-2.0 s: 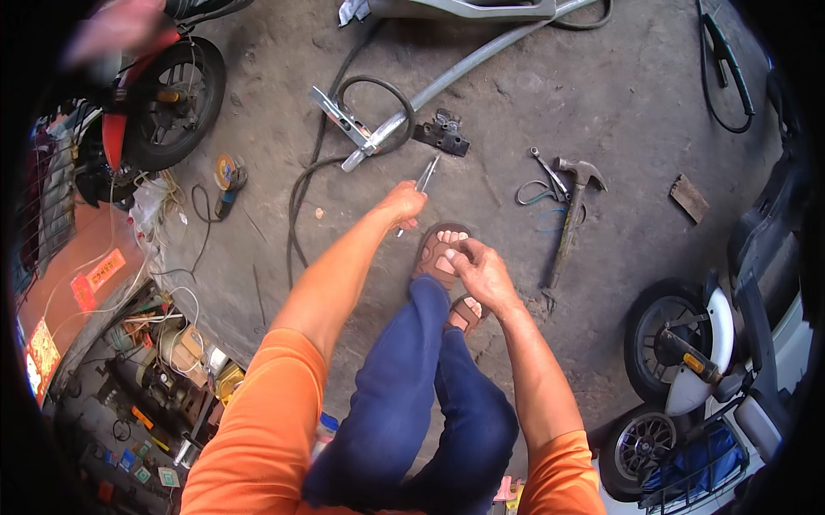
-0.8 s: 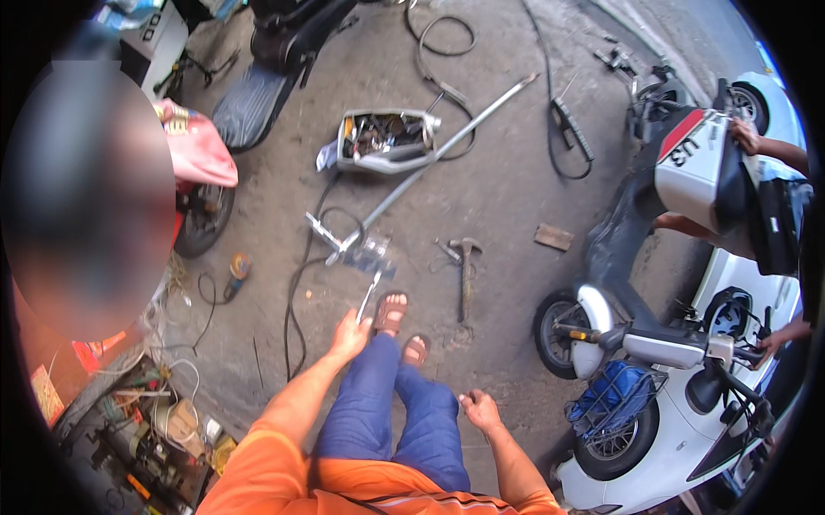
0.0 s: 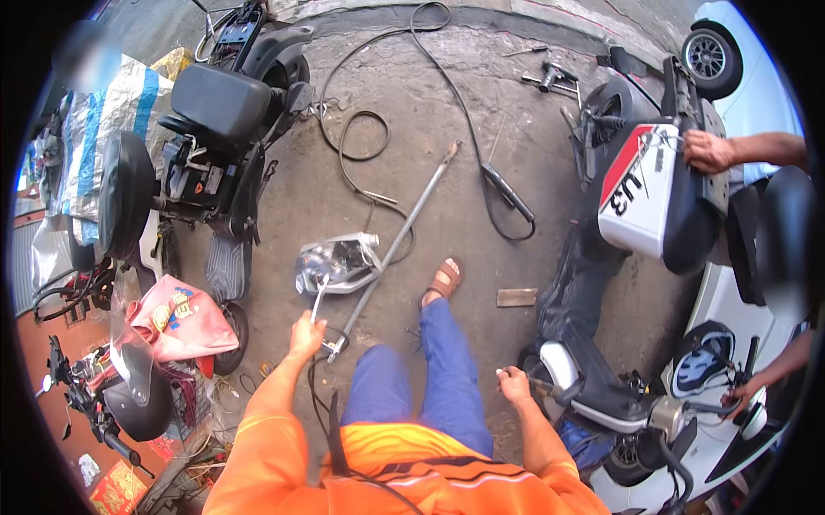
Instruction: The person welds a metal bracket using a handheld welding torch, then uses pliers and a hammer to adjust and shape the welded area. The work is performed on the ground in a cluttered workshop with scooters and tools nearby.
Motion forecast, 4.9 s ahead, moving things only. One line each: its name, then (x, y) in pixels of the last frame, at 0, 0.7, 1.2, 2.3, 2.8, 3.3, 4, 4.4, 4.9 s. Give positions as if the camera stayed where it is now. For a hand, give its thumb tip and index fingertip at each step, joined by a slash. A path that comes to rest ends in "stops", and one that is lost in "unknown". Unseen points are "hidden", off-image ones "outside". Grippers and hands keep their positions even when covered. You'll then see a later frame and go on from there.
silver pliers: (318, 299) (434, 174) (416, 169) (428, 163) (431, 158) stops
black metal bracket: (326, 267) (441, 145) (421, 148) (435, 142) stops
black welding electrode holder with rod: (507, 192) (507, 192) (507, 192) (502, 201) (493, 196) (489, 193) stops
left hand: (322, 322)/(313, 320) (431, 195)/(422, 195) (415, 187)/(407, 187) (422, 180)/(417, 175) (426, 173)/(421, 171) stops
right hand: (495, 372)/(498, 374) (515, 297)/(529, 285) (514, 221)/(524, 196) (495, 222)/(501, 216) (490, 221)/(504, 201) stops

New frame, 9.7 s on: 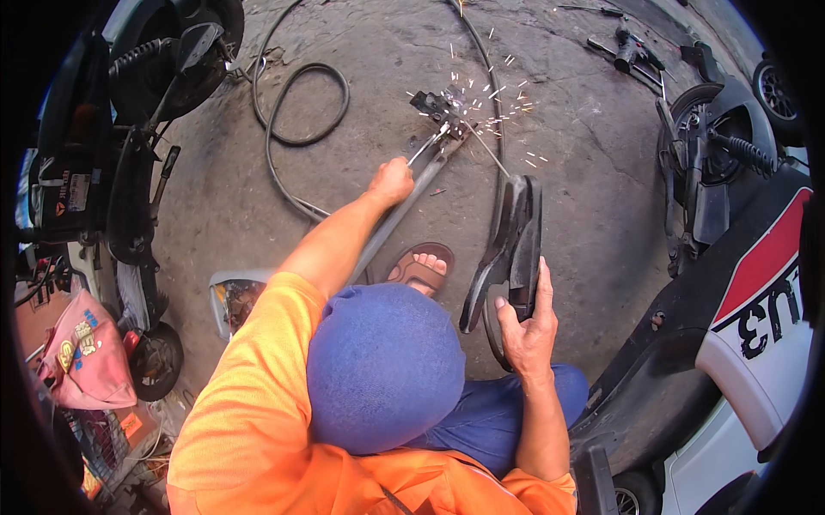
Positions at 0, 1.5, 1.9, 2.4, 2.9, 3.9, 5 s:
black welding electrode holder with rod: (517, 247) (509, 247) (513, 249) (513, 250) (511, 249) (515, 248) (562, 253)
right hand: (506, 300)/(544, 258) (500, 301)/(538, 257) (501, 302)/(541, 259) (498, 301)/(537, 258) (499, 302)/(539, 259) (502, 299)/(542, 257) (538, 292)/(570, 269)

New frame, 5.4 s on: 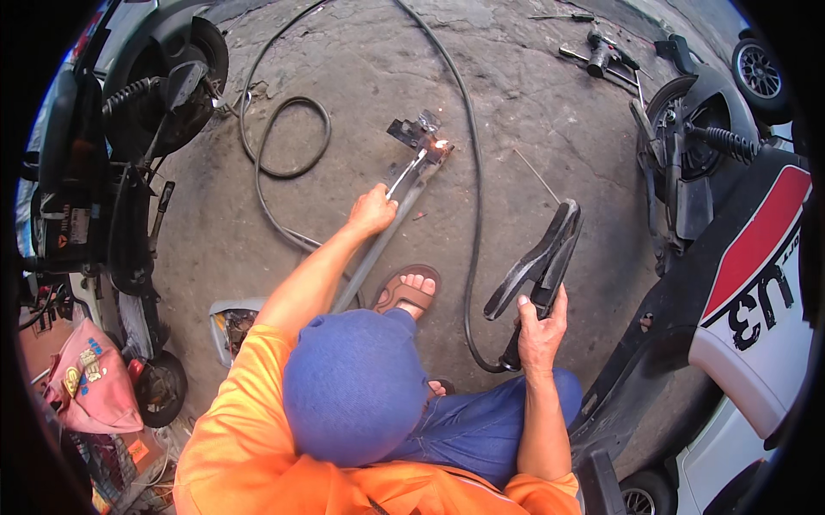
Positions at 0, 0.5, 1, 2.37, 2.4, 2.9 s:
silver pliers: (405, 173) (401, 177) (392, 167) (385, 189) (387, 188) (438, 194)
black metal bracket: (416, 135) (415, 133) (438, 132) (431, 147) stops
left hand: (394, 202)/(383, 194) (396, 204)/(385, 203) (367, 191)/(362, 180) (373, 222)/(388, 211) (373, 222)/(390, 212) (431, 221)/(431, 224)

